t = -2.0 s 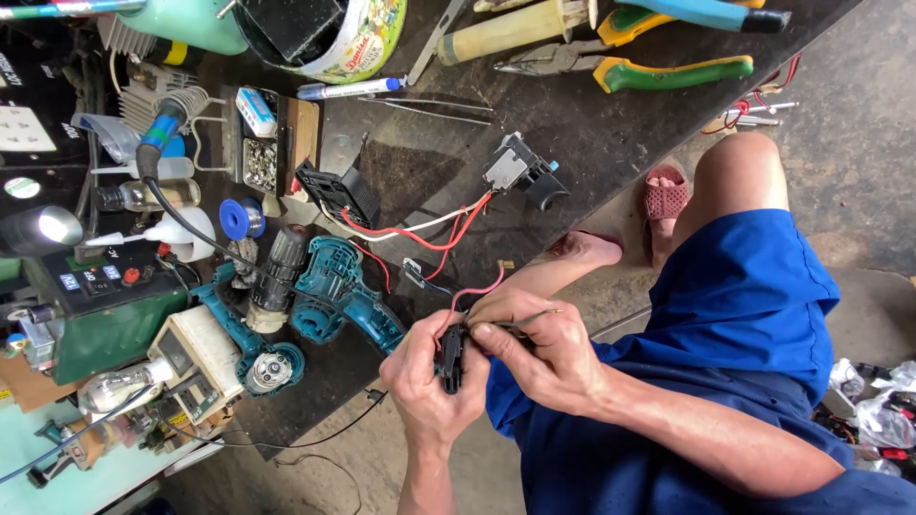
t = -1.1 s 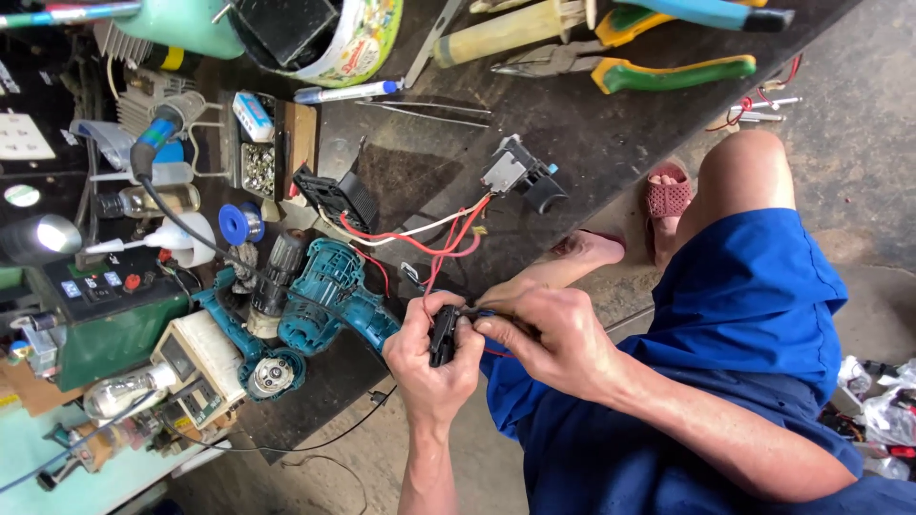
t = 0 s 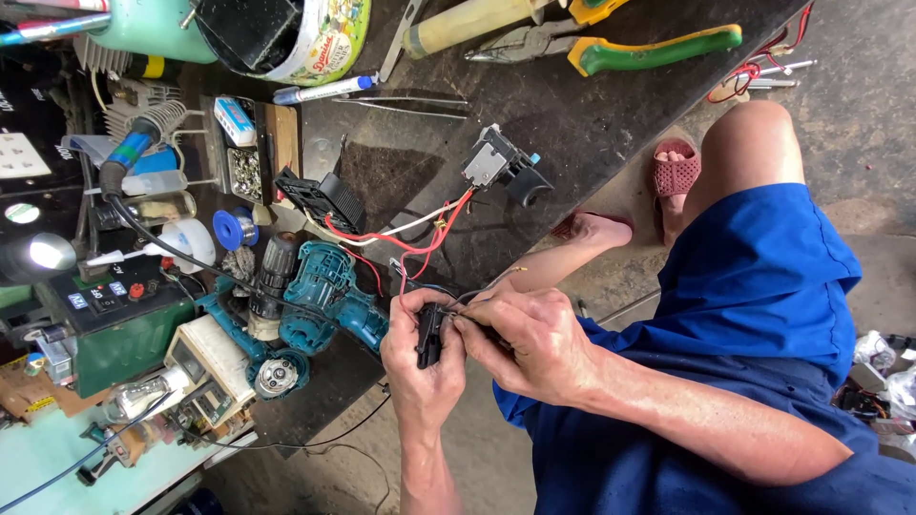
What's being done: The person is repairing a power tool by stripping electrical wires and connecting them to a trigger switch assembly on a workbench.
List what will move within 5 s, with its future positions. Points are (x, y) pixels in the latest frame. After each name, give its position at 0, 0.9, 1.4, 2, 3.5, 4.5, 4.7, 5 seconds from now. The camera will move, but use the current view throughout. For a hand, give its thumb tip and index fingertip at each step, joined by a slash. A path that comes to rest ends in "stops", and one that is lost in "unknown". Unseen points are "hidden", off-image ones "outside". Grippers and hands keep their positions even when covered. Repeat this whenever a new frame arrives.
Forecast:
bunch of short wires with metal terminals: (487, 329) (481, 326) (487, 331) (485, 344) (548, 281) stops
right hand: (464, 327)/(465, 312) (456, 320)/(452, 315) (460, 335)/(461, 308) (466, 307)/(458, 317) (481, 325)/(477, 309) (478, 335)/(463, 314) stops

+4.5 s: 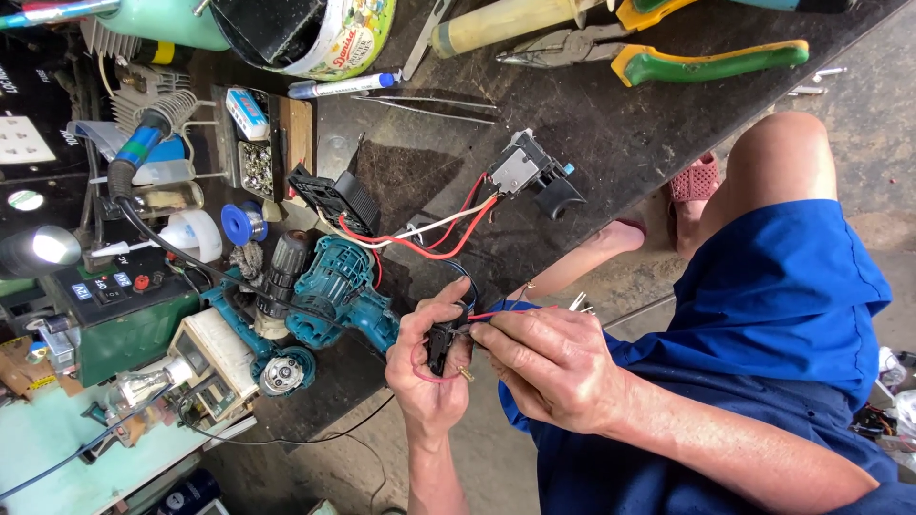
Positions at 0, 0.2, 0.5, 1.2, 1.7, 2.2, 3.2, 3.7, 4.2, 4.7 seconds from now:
bunch of short wires with metal terminals: (577, 305) (576, 305) (576, 302) (559, 297) (550, 292) (496, 341) (504, 343) (527, 343) (529, 353) (525, 358)
right hand: (495, 354)/(480, 331) (497, 351)/(480, 329) (495, 351)/(479, 328) (487, 350)/(472, 328) (480, 352)/(465, 327) (476, 339)/(476, 318) (507, 338)/(503, 331) (484, 334)/(483, 328) (490, 340)/(495, 347) (487, 343)/(493, 357)

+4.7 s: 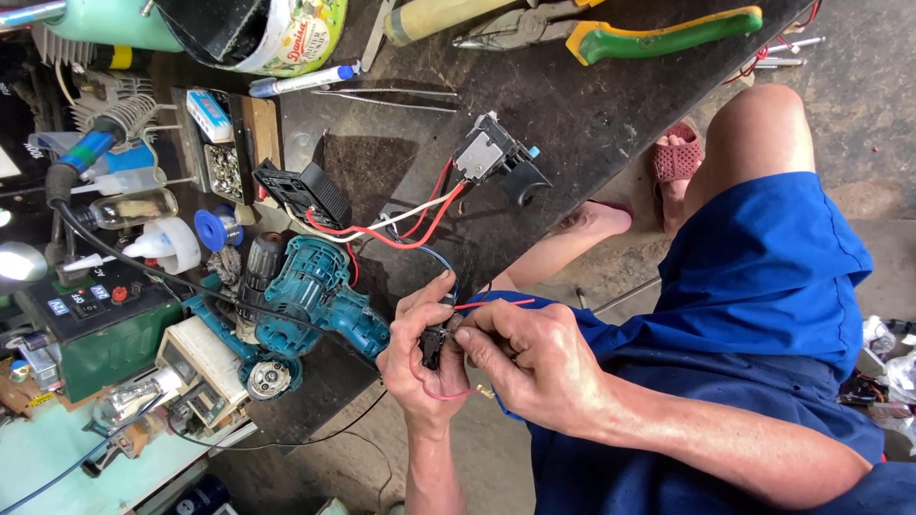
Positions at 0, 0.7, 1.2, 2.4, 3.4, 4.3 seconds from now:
right hand: (465, 334)/(472, 347) (466, 355)/(479, 304) (476, 337)/(473, 332) (471, 337)/(478, 333) (466, 332)/(473, 338) (469, 348)/(472, 321)

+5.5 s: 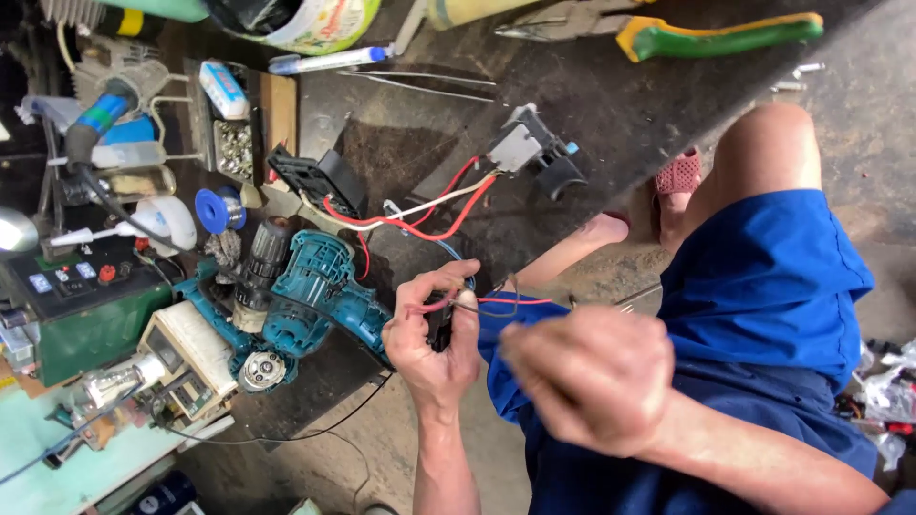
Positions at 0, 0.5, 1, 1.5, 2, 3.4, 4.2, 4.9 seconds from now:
bunch of short wires with metal terminals: hidden (584, 287) (567, 282) hidden hidden (532, 279) (519, 294) (508, 308)
left hand: (462, 294)/(457, 282) (467, 290)/(462, 279) (463, 292)/(461, 277) (459, 294)/(457, 280) (466, 292)/(463, 278) (470, 291)/(465, 275) (474, 308)/(468, 271) (474, 306)/(468, 274)
right hand: (512, 353)/(512, 332) (489, 332)/(493, 311) (490, 323)/(493, 302) (488, 323)/(490, 306) (493, 324)/(492, 306) (493, 321)/(499, 307) (496, 318)/(503, 305) (496, 305)/(498, 285)

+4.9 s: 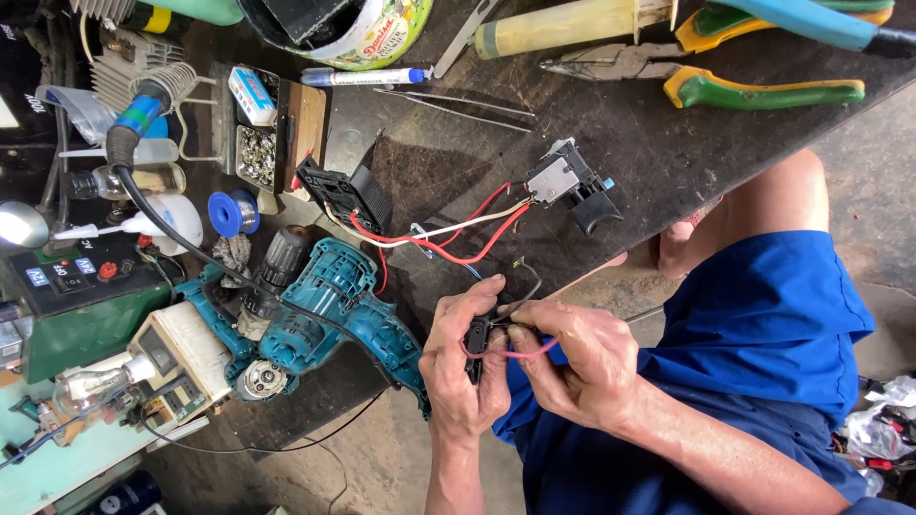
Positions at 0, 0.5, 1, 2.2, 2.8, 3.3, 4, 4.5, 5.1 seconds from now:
black trigger switch with wires: (477, 346) (476, 343) (474, 341) (475, 341) (481, 345) (473, 352) (480, 348) (442, 324) (426, 290)
bunch of short wires with metal terminals: (532, 338) (546, 348) (545, 348) hidden hidden (595, 350) (528, 344) (601, 370) (593, 358)
left hand: (500, 335)/(493, 301) (498, 323)/(488, 293) (498, 322)/(488, 292) (502, 327)/(490, 294) (505, 336)/(494, 298) (494, 318)/(497, 297) (488, 316)/(499, 305) (467, 299)/(458, 282) (441, 281)/(371, 249)
right hand: (521, 334)/(523, 314) (520, 335)/(518, 317) (519, 333)/(518, 314) (519, 345)/(517, 321) (516, 348)/(514, 328) (545, 341)/(530, 316) (527, 339)/(556, 371) (599, 335)/(591, 364) (593, 333)/(563, 345)

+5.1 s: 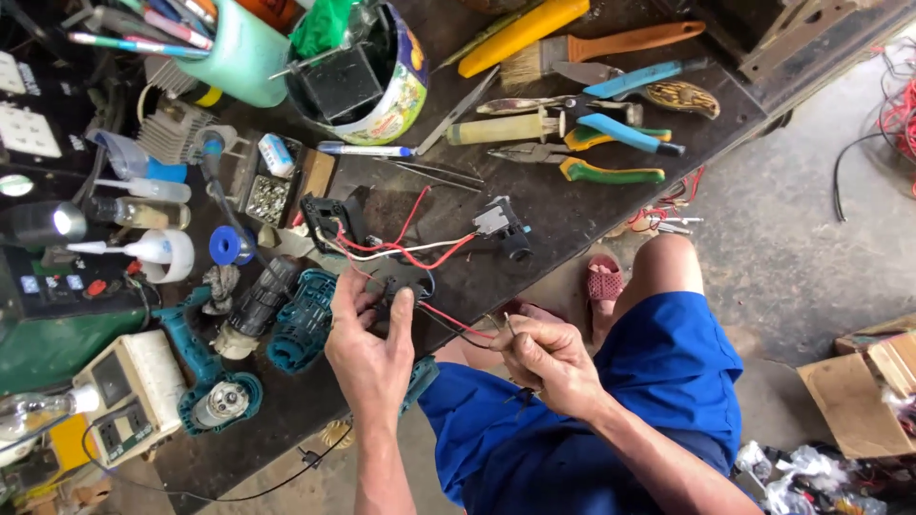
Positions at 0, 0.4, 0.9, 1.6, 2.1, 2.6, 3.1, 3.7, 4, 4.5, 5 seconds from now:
bunch of short wires with metal terminals: (518, 358) (558, 275) (551, 195) (547, 205) (541, 206) (547, 170) (419, 416) (470, 421) (509, 398) (496, 409) (495, 415)
left hand: (408, 291)/(358, 266) (408, 312)/(355, 272) (410, 311)/(375, 295) (409, 311)/(372, 285) (403, 318)/(365, 284) (379, 392)/(368, 384) (407, 433)/(402, 400) (467, 422)/(478, 431) (486, 424)/(489, 433) (476, 428)/(488, 435) (476, 427)/(479, 432)
right hand: (518, 337)/(496, 349) (552, 274)/(545, 299) (547, 201)/(544, 206) (543, 210)/(542, 206) (539, 210)/(540, 202) (534, 189)/(529, 180) (425, 428)/(417, 407) (475, 425)/(471, 405) (486, 420)/(481, 411) stops

